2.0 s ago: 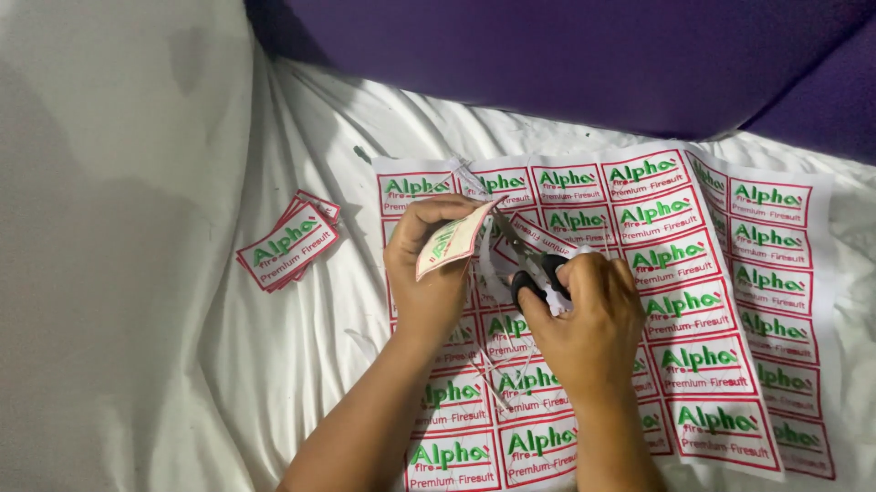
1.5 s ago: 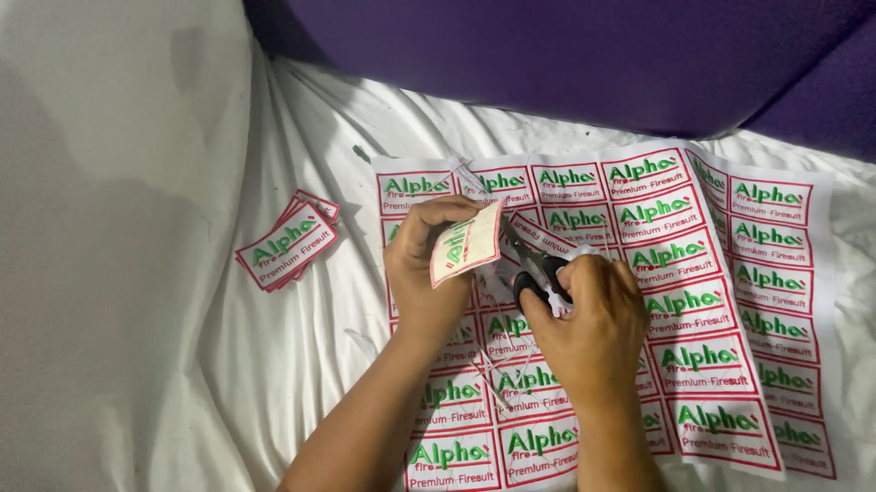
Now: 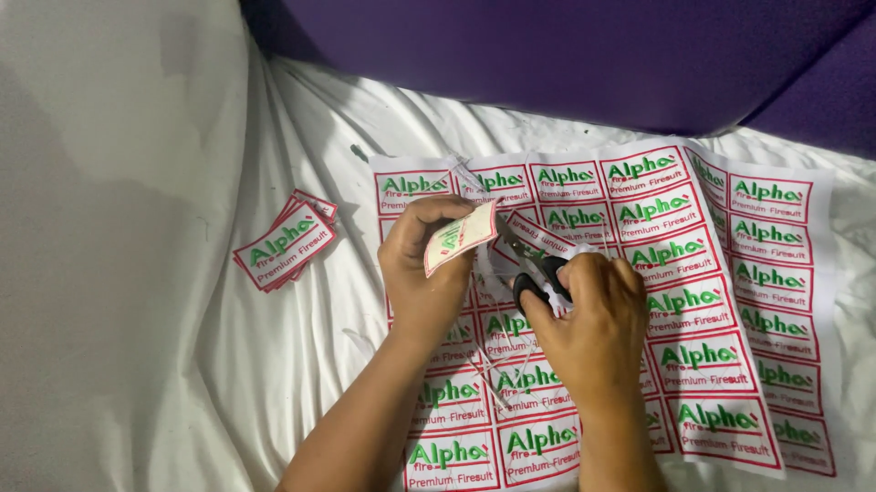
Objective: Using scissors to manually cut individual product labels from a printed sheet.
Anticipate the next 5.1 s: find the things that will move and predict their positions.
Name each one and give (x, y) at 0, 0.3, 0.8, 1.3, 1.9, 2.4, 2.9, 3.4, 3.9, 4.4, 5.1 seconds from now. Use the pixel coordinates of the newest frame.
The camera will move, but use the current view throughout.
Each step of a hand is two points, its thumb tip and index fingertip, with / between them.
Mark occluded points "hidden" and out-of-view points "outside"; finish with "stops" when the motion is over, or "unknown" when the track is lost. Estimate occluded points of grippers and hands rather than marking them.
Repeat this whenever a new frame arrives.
cut-out Alpha label with red border: (460, 236) (465, 239) (453, 226) (455, 230) (453, 186) (500, 177) (497, 170) (495, 170) (492, 164) (492, 163) (485, 161)
left hand: (476, 223)/(465, 217) (478, 223)/(467, 217) (467, 215)/(460, 210) (472, 220)/(466, 214) (457, 199)/(459, 195) (457, 197)/(452, 176) (453, 197)/(444, 175) (462, 198)/(456, 186) (457, 200)/(452, 184) (457, 199)/(451, 185) (445, 197)/(440, 183)

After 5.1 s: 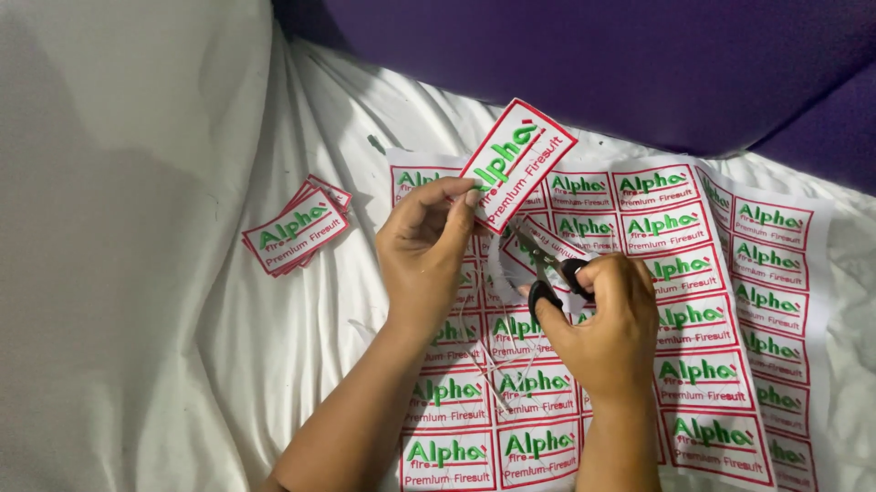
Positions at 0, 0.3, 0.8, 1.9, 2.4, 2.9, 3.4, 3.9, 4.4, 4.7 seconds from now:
black-handled scissors: (547, 269) (544, 267) (552, 264) (633, 271) (629, 275) (546, 263) (552, 259) (576, 255) (598, 260) (620, 265)
cut-out Alpha label with red border: (516, 163) (513, 162) (506, 160) (580, 222) (540, 196) (476, 162) (498, 173) (500, 173) (580, 217) (571, 213)
left hand: (472, 195)/(468, 180) (471, 195)/(466, 182) (472, 198)/(482, 181) (561, 254)/(559, 248) (538, 238)/(536, 224) (484, 205)/(475, 189) (497, 213)/(492, 192) (499, 214)/(492, 191) (560, 260)/(570, 237) (554, 255)/(560, 229)
right hand: (538, 289)/(582, 289) (539, 294)/(580, 288) (550, 284)/(588, 285) (594, 263)/(632, 274) (591, 263)/(624, 275) (539, 282)/(582, 276) (549, 281)/(588, 274) (550, 271)/(595, 280) (569, 269)/(617, 280) (590, 263)/(633, 279)

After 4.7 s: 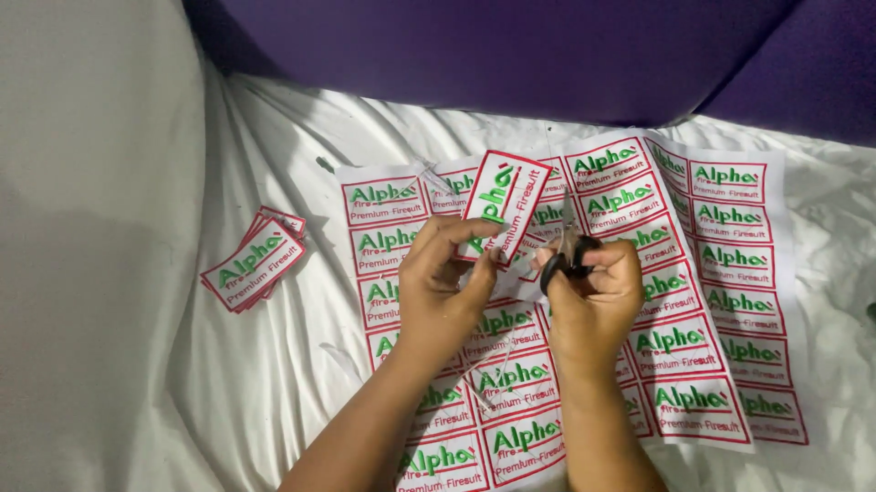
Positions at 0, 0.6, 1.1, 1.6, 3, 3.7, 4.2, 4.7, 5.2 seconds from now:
black-handled scissors: (567, 249) (503, 257) (538, 247) (562, 245) (523, 261) (546, 258) (515, 254) (502, 255) (500, 256)
cut-out Alpha label with red border: (502, 208) (428, 171) (525, 214) (511, 206) (521, 209) (522, 206) (433, 174) (423, 173) (434, 176)
left hand: (494, 251)/(493, 226) (423, 219)/(409, 197) (496, 254)/(497, 234) (491, 250)/(491, 227) (500, 256)/(500, 243) (494, 249)/(498, 233) (433, 219)/(423, 197) (423, 217)/(413, 196) (434, 223)/(422, 202)
right hand: (538, 251)/(581, 261) (496, 279)/(529, 268) (518, 257)/(567, 256) (540, 249)/(580, 252) (529, 251)/(548, 274) (522, 261)/(564, 267) (499, 269)/(535, 264) (503, 281)/(530, 268) (503, 278)/(530, 269)

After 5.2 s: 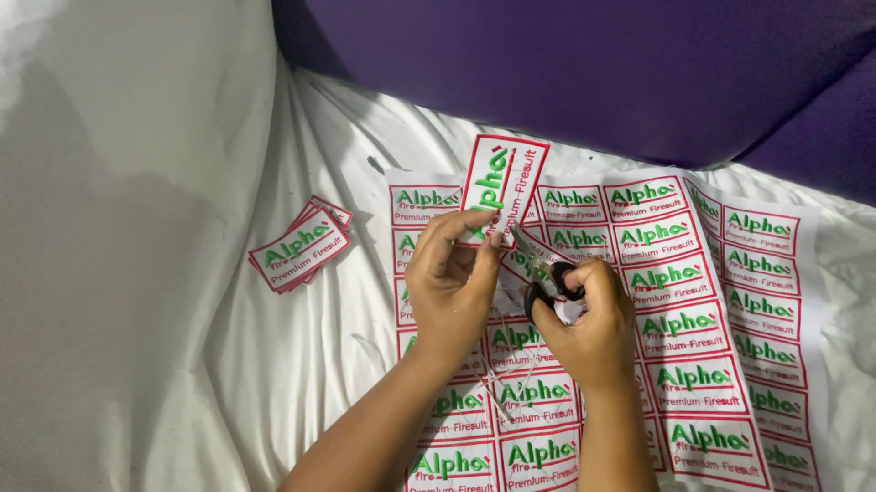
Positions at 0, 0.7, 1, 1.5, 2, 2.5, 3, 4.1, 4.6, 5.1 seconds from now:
black-handled scissors: (542, 275) (565, 265) (540, 273) (652, 258) (607, 269) (558, 266) (533, 270) (543, 267) stops
cut-out Alpha label with red border: (502, 190) (496, 188) (491, 188) (573, 240) (554, 251) (491, 216) (470, 198) (485, 204) stops
left hand: (494, 234)/(488, 213) (487, 232)/(483, 210) (489, 233)/(478, 208) (539, 261)/(532, 219) (569, 272)/(561, 248) (492, 231)/(489, 228) (466, 218)/(465, 222) (479, 227)/(471, 231) (485, 231)/(478, 229) (482, 228)/(474, 224)
right hand: (541, 297)/(571, 291) (542, 288)/(587, 286) (538, 298)/(572, 287) (609, 264)/(638, 269) (574, 265)/(601, 273) (533, 285)/(585, 279) (524, 300)/(562, 284) (543, 279)/(579, 286) stops

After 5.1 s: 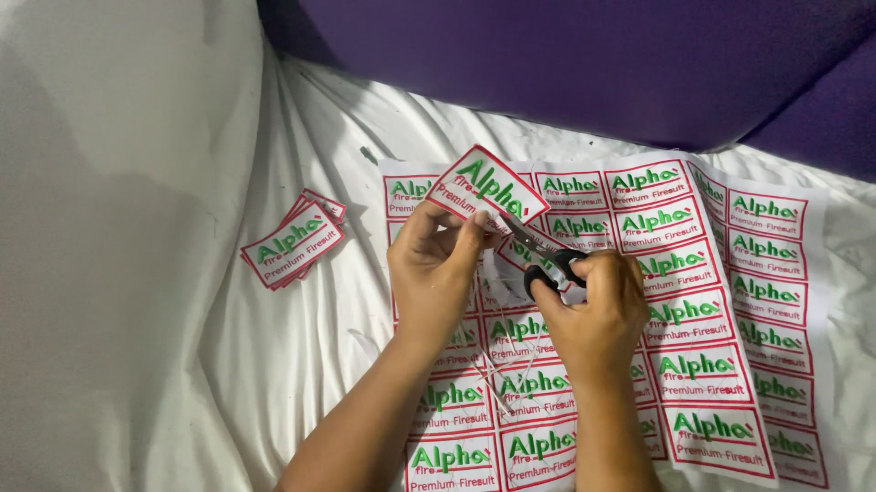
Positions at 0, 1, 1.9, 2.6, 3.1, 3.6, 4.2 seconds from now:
black-handled scissors: (542, 257) (541, 256) (537, 262) (536, 262) (536, 261) (577, 257) (625, 259)
cut-out Alpha label with red border: (487, 193) (486, 191) (477, 187) (493, 188) (491, 187) (488, 189) (505, 202)
left hand: (478, 218)/(469, 214) (477, 216)/(466, 212) (469, 212)/(458, 207) (483, 215)/(464, 192) (483, 214)/(463, 192) (478, 214)/(463, 198) (504, 223)/(491, 221)
right hand: (548, 271)/(579, 277) (545, 271)/(576, 278) (527, 281)/(571, 280) (536, 285)/(571, 279) (539, 276)/(571, 282) (542, 269)/(593, 277) (593, 253)/(621, 265)

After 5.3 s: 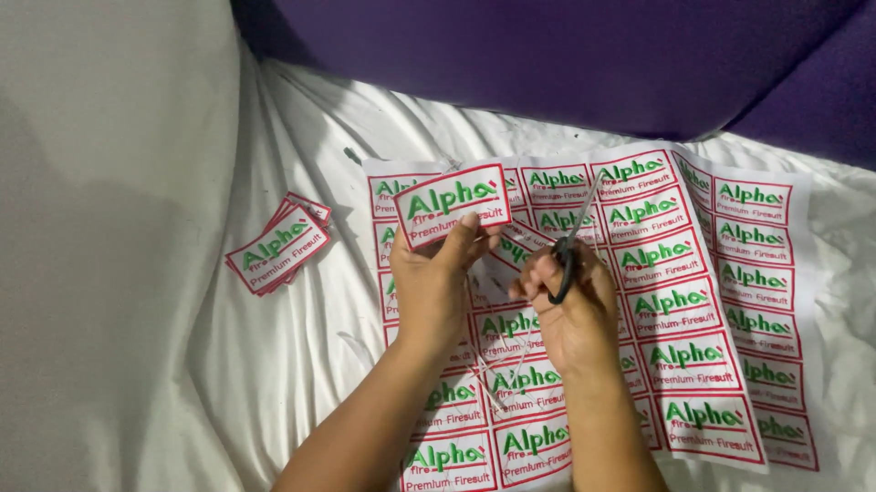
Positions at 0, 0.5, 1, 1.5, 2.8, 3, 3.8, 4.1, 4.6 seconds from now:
black-handled scissors: (568, 250) (517, 275) (512, 279) (513, 275) (510, 275) (530, 260) (609, 258) (607, 253) (593, 256)
cut-out Alpha label with red border: (453, 205) (398, 194) (428, 202) (419, 201) (425, 201) (422, 200) (512, 231) (521, 230) (526, 222)
left hand: (477, 214)/(459, 208) (422, 199)/(400, 202) (450, 212)/(427, 211) (441, 205)/(419, 205) (448, 211)/(426, 209) (446, 209)/(424, 205) (524, 245)/(509, 242) (521, 243)/(510, 247) (549, 261)/(534, 237)
right hand: (540, 261)/(550, 268) (512, 293)/(500, 302) (503, 293)/(502, 304) (501, 289)/(506, 299) (491, 288)/(504, 294) (522, 275)/(521, 288) (577, 248)/(611, 253) (577, 252)/(609, 258) (558, 254)/(585, 263)

